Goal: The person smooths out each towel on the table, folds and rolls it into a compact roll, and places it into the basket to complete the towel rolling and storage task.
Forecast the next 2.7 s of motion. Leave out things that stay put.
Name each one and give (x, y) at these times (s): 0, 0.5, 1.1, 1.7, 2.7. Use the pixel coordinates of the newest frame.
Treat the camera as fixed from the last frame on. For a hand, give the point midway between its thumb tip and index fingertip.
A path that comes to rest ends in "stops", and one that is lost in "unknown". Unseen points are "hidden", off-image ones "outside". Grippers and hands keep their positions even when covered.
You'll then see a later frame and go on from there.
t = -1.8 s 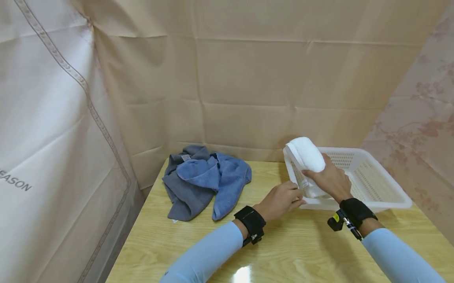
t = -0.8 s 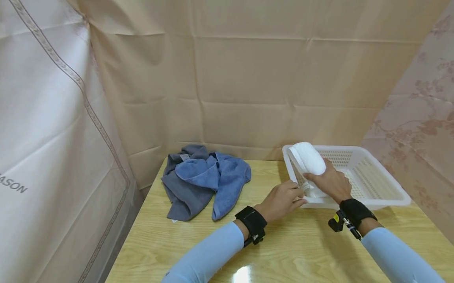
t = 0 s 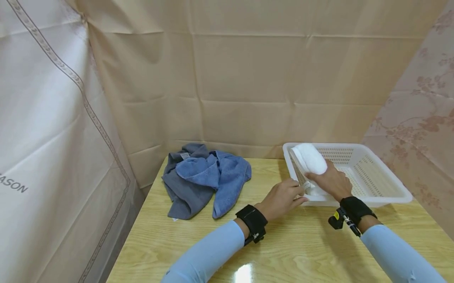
left hand: (305, 199) (305, 200) (304, 199) (304, 199) (286, 189)

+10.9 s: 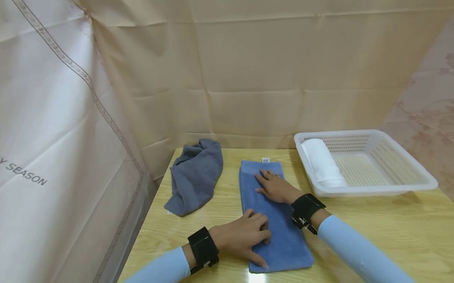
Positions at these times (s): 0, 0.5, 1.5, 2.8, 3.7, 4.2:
blue towel: (273, 214) (268, 212) (267, 206) stops
left hand: (265, 258) (249, 256) (250, 241) (252, 227) (251, 220) (252, 224)
right hand: (258, 184) (291, 266) (288, 246) (286, 233) (285, 225) (284, 226)

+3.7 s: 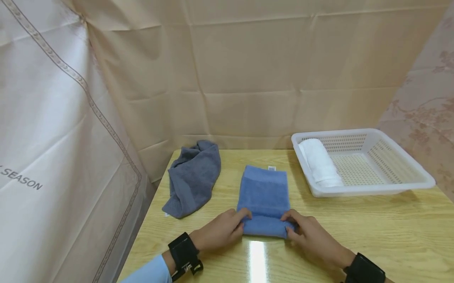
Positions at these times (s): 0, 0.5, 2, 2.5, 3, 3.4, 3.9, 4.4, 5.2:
left hand: (249, 222) (250, 225) (250, 221) (247, 214) (248, 207) (249, 215) (246, 209) (246, 206) (246, 217)
right hand: (283, 226) (282, 227) (280, 216) (281, 215) (281, 209) (281, 218) (282, 212) (281, 204) (282, 213)

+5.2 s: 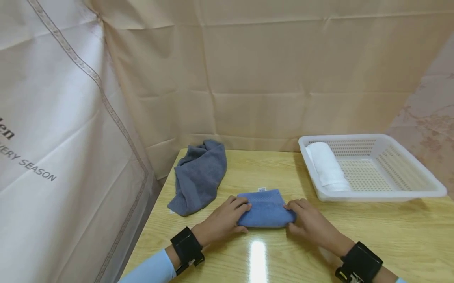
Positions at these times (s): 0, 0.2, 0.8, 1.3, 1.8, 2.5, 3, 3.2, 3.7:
blue towel: (266, 210) (265, 211) (266, 217) (264, 213) (267, 214) (259, 209) (258, 207) (260, 198) (299, 152)
left hand: (251, 218) (250, 210) (252, 208) (254, 214) (257, 212) (257, 209) (249, 205) (248, 197) (295, 187)
right hand: (287, 215) (285, 212) (285, 211) (281, 214) (280, 216) (265, 209) (266, 205) (271, 198) (312, 158)

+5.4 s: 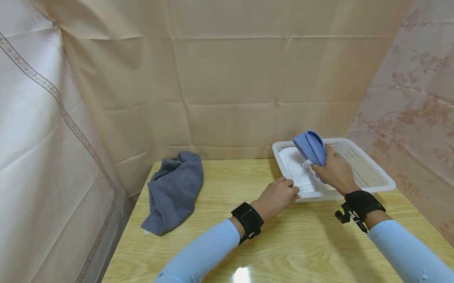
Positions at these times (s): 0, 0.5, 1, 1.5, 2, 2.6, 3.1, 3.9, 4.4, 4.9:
blue towel: (312, 149) (318, 152) (323, 155) (323, 158) (322, 160) (322, 162) (319, 164) (316, 166) (316, 167) (319, 170)
right hand: (320, 154) (326, 157) (331, 160) (331, 165) (331, 168) (330, 174) (329, 173) (324, 176) (322, 175) (323, 165)

